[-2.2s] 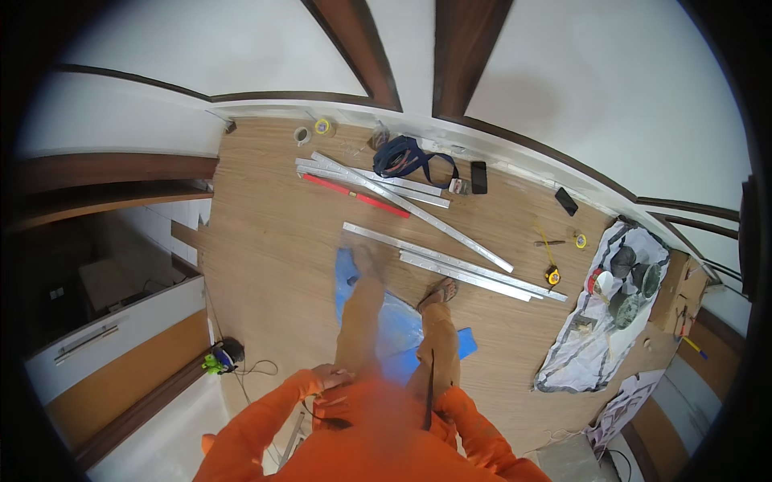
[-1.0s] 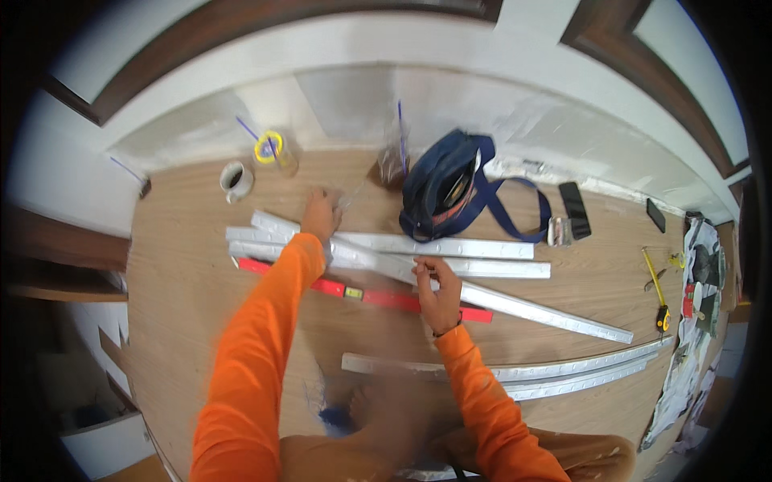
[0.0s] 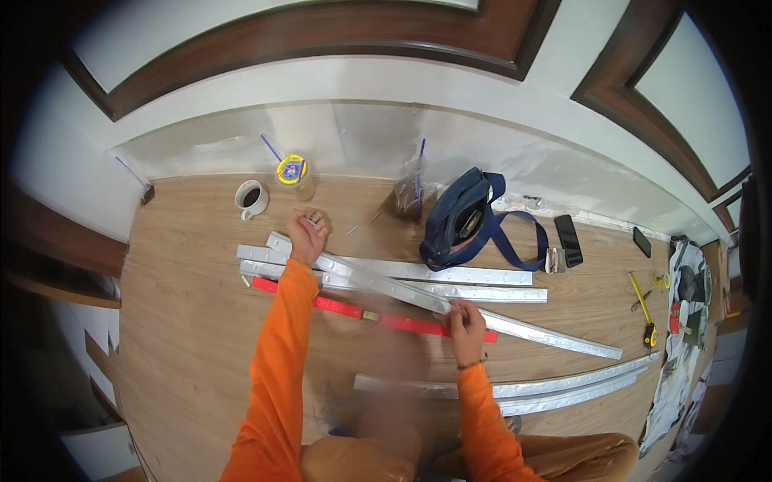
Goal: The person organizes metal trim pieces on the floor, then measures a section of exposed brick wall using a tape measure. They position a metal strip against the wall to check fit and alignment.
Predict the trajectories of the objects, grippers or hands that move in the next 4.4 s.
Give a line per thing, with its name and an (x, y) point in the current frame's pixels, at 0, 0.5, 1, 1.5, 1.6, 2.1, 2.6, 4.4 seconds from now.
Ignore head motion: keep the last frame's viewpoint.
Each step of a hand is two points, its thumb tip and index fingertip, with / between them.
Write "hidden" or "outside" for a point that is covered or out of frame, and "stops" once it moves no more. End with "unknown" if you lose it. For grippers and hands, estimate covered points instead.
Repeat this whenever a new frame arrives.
handful of metal nails: (311, 223) (289, 252) (313, 269) (331, 279) (333, 279) (329, 284) hidden hidden
left hand: (303, 204)/(307, 216) (276, 233)/(281, 241) (305, 248)/(305, 255) (318, 262)/(325, 259) (320, 262)/(327, 259) (321, 264)/(319, 275) (302, 285)/(295, 297) (371, 273)/(362, 291)
right hand: (454, 310)/(451, 305) (365, 242)/(375, 230) (372, 241)/(372, 238) (372, 252)/(373, 245) (363, 253)/(366, 246) (358, 225)/(364, 220) (337, 230)/(338, 228) (493, 326)/(497, 320)

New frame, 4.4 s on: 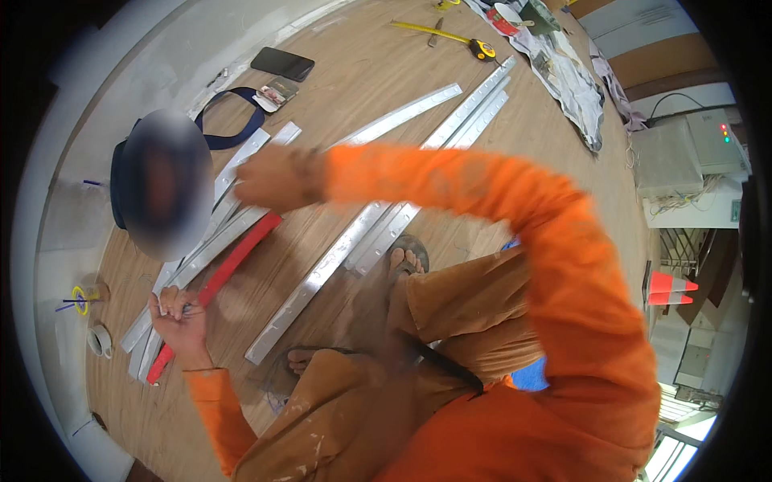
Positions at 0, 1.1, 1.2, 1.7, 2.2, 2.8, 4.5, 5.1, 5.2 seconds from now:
handful of metal nails: hidden (210, 315) (226, 323) (236, 320) (249, 315) (252, 303) hidden hidden hidden
long silver metal channel: (365, 221) (365, 221) (365, 221) (365, 221) (365, 221) (365, 221) (366, 211) (370, 188) (368, 186)
short rectangular aluminium tube: (416, 207) (429, 181) (427, 183) (428, 179) (428, 185) (426, 185) (426, 197) stops
left hand: (156, 293)/(164, 312) (197, 299)/(200, 274) (210, 305)/(214, 282) (205, 296)/(210, 307) (221, 291)/(225, 273) (226, 288)/(231, 290) (304, 312)/(283, 293) (285, 295)/(273, 281) (304, 285)/(290, 267)
right hand: (249, 217)/(255, 205) (427, 205)/(402, 188) (425, 204)/(401, 188) (426, 203)/(405, 188) (428, 210)/(405, 187) (427, 213)/(405, 194) (418, 222)/(404, 206) (417, 221)/(398, 203) (416, 219)/(396, 201)

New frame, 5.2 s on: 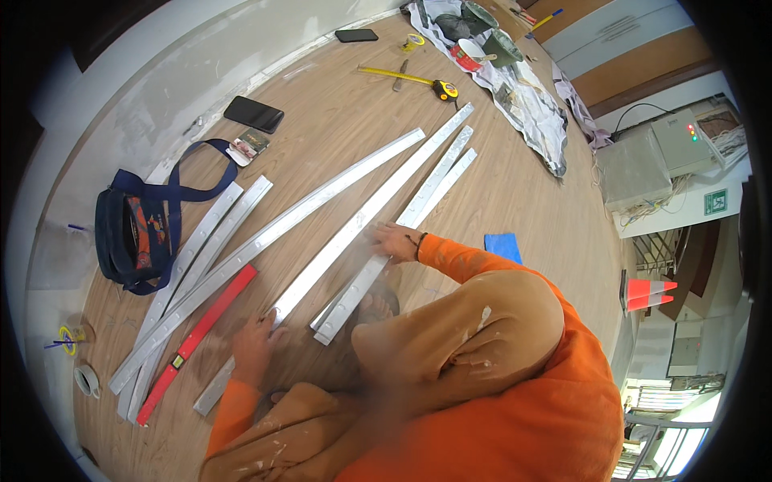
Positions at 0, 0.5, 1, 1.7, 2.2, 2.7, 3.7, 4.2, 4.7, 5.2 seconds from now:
long silver metal channel: (341, 241) (348, 233) (336, 241) (338, 257) (338, 283) (335, 292) (330, 291) (380, 275) (674, 87) (716, 110)
medium silver metal channel: (408, 218) (408, 218) (409, 212) (398, 219) (388, 232) (373, 239) (360, 255) (432, 226) (671, 51) hidden
short rectangular aluminium tube: (394, 243) (401, 239) (401, 239) (401, 239) (401, 239) (401, 239) (404, 240) (500, 207) (635, 159) (699, 249)
left hand: (285, 331)/(271, 314) (286, 323)/(271, 305) (255, 343)/(246, 330) (267, 335)/(271, 357) (265, 331)/(301, 363) (280, 349)/(277, 370) (277, 373)/(261, 354) (272, 429)/(248, 398) unknown
right hand: (388, 266)/(369, 250) (375, 262)/(366, 248) (380, 265)/(358, 241) (381, 244)/(353, 229) (354, 269)/(324, 269) (349, 271)/(329, 271) (389, 282)/(373, 264) (432, 280)/(409, 277) (620, 216)/(618, 179) (689, 245)/(689, 241)

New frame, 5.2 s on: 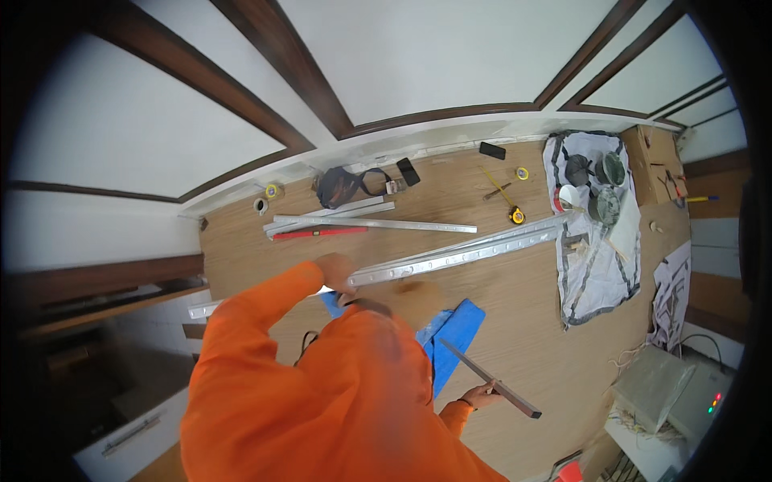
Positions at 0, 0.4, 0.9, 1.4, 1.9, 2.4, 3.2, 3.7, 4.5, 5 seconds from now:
long silver metal channel: (404, 268) (439, 287) (594, 262) (654, 264) (692, 253) (706, 265) (691, 280) (682, 271) (701, 277) (701, 277)
medium silver metal channel: (446, 261) (467, 280) hidden hidden hidden hidden (690, 282) (681, 275) (700, 280) (700, 280)
short rectangular aluminium tube: (489, 380) (535, 382) (576, 395) (636, 371) (679, 335) (696, 320) (678, 307) (673, 301) (666, 301) (693, 300)
left hand: (351, 293)/(349, 275) (382, 307)/(376, 293) (512, 268)/(501, 250) (610, 274)/(602, 261) (666, 256)/(662, 246) (690, 257)/(687, 248) (675, 270)/(674, 264) (668, 257)/(667, 251) (684, 272)/(684, 275) (697, 273)/(698, 275)
right hand: (495, 378)/(508, 385) (539, 386)/(544, 391) (560, 393)/(563, 399) (622, 368)/(624, 373) (671, 332)/(670, 342) (688, 317)/(687, 324) (672, 305)/(672, 311) (668, 301)/(667, 307) (658, 300)/(658, 304) (686, 302)/(684, 304)

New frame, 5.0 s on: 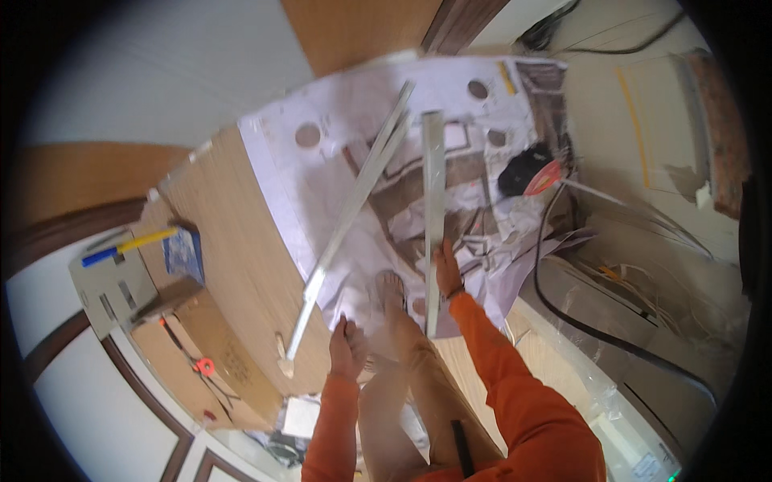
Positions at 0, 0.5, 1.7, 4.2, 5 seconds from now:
short rectangular aluminium tube: (434, 229) (403, 307) (513, 350) (410, 242) (332, 277)
left hand: (342, 319)/(349, 330) (320, 392)/(316, 413) unknown
right hand: (436, 250)/(441, 236) (423, 374)/(434, 331) (505, 355)/(510, 342) (392, 242)/(392, 258) (363, 249)/(360, 251)

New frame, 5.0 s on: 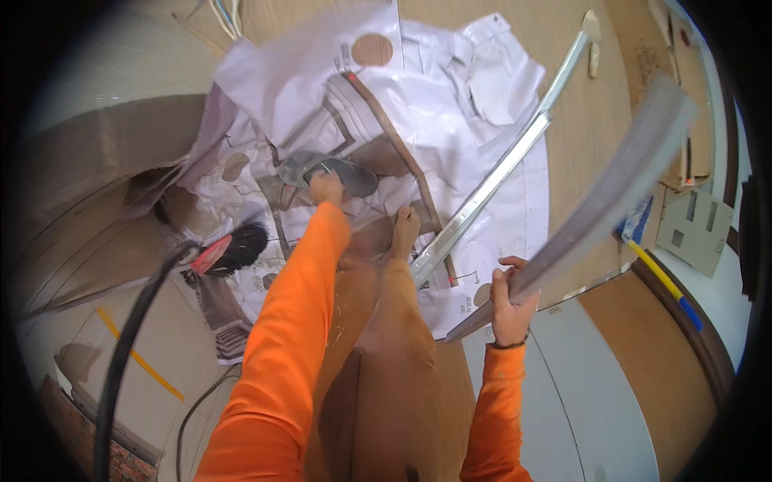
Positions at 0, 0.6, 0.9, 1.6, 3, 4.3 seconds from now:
short rectangular aluminium tube: (555, 253) (557, 303) (614, 336) hidden hidden hidden
left hand: (329, 168)/(329, 170) (354, 285)/(354, 285) (205, 377)/(209, 372) unknown
right hand: (498, 272)/(502, 264) (504, 351)/(514, 341) (518, 415)/(534, 398) unknown

